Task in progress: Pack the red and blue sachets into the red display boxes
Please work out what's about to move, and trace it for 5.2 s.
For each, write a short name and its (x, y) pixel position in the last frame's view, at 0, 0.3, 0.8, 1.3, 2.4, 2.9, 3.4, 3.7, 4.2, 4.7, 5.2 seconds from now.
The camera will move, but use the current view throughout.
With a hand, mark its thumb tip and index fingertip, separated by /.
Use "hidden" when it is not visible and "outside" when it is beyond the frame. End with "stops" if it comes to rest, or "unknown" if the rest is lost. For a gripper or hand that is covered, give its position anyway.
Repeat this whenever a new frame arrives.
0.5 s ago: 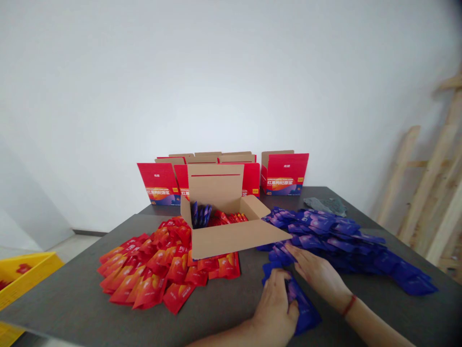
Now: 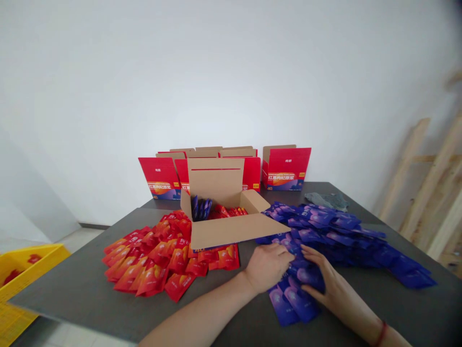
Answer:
left hand: (291, 264)/(292, 263) (302, 292)/(302, 290) (310, 315)/(315, 300) (305, 300)/(311, 276) (309, 316)/(315, 285) (302, 271)/(302, 262) (308, 288)/(324, 284) (306, 284)/(327, 291) (255, 274)/(253, 260) (269, 273)/(261, 265) (288, 282)/(286, 262)
right hand: (304, 280)/(300, 259) (327, 286)/(317, 267) (363, 300)/(351, 280) (301, 303)/(303, 279) (305, 245)/(294, 238) (325, 276)/(309, 260) (353, 259)/(341, 254) (337, 265)/(323, 253) (313, 294)/(301, 268) (313, 295)/(303, 265) (322, 289)/(308, 262)

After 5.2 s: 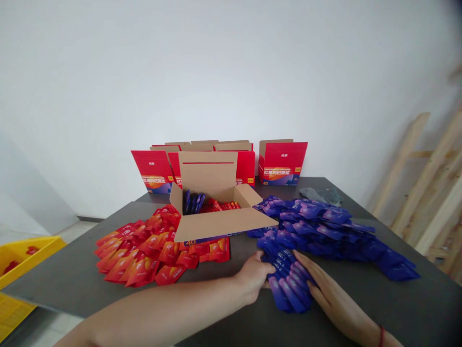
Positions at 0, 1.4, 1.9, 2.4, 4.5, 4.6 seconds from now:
bunch of blue sachets: (287, 278) (291, 259) (286, 161) (236, 186) (206, 202) (208, 204)
left hand: (276, 276)/(275, 256) (291, 247)/(294, 219) (297, 153)/(298, 146) (238, 187)/(245, 182) (199, 199)/(204, 194) (201, 197)/(206, 192)

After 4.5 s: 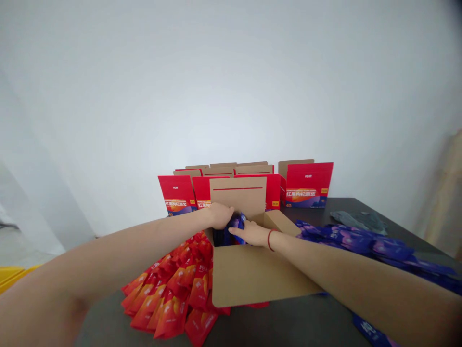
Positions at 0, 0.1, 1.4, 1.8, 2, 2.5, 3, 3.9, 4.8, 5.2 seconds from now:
blue sachet: (373, 333) (373, 333) (373, 333) (373, 333) (373, 333) (373, 333) (373, 333) (349, 312) hidden hidden
bunch of blue sachets: hidden hidden hidden hidden hidden (318, 300) (328, 316) (332, 343) (346, 343) (341, 345)
left hand: (227, 225)/(231, 219) (229, 224)/(234, 218) (225, 234)/(244, 229) (236, 213)/(253, 205) (246, 221)/(270, 206) outside outside/(345, 335) outside outside/(359, 342) outside

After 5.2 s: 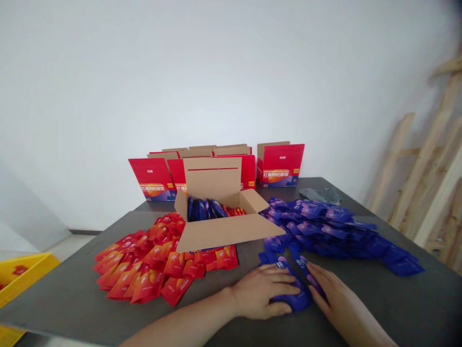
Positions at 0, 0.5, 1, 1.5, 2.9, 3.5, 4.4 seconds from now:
bunch of blue sachets: (290, 286) (289, 279) (283, 277) (285, 274) (290, 278) (286, 282) (296, 269)
left hand: (293, 315)/(303, 295) (316, 324)/(320, 294) (322, 346)/(321, 310) (315, 330)/(318, 308) (316, 328)/(312, 291) (263, 271)/(260, 257) (293, 276)/(289, 255)
right hand: (311, 285)/(305, 267) (312, 266)/(299, 256) (274, 247)/(270, 247) (291, 248)/(280, 242) (286, 237)/(280, 236) (309, 298)/(306, 273) (297, 268)/(309, 245)

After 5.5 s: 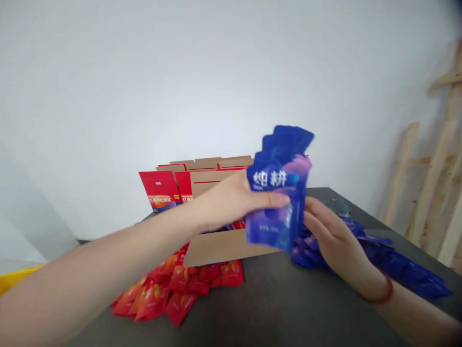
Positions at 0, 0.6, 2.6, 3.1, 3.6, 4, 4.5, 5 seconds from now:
bunch of blue sachets: (278, 191) (246, 192) (234, 223) (239, 220) stops
left hand: (293, 205)/(288, 186) (250, 198)/(251, 191) (226, 223)/(242, 218) (218, 254)/(249, 263) (186, 289)/(196, 305) (268, 324)/(287, 336) (268, 295)/(283, 290) (299, 315)/(293, 276)
right hand: (300, 216)/(286, 198) (218, 234)/(219, 228) (259, 203)/(262, 199) (270, 229)/(271, 222) unknown

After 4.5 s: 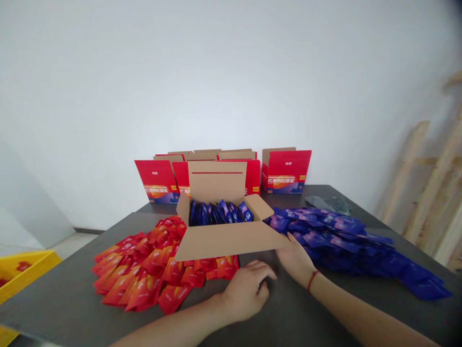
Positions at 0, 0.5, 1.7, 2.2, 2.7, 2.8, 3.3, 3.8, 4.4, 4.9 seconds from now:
bunch of blue sachets: hidden (288, 283) (290, 292) (298, 314) (303, 314) (303, 312) (305, 312) (307, 314) (305, 308) (310, 304)
left hand: (263, 289)/(279, 284) (294, 310)/(290, 271) (297, 339)/(305, 320) (299, 334)/(294, 324) (303, 335)/(308, 299) outside/(309, 300) outside/(312, 311) outside/(305, 302) (310, 338)/(307, 295) outside/(313, 300)
right hand: (279, 249)/(272, 243) (296, 288)/(284, 272) (303, 244)/(293, 234) (325, 324)/(307, 301) (313, 345)/(314, 320) (315, 342)/(313, 320) (268, 226)/(270, 220) (314, 274)/(298, 259) (313, 330)/(315, 301) (321, 256)/(313, 238)

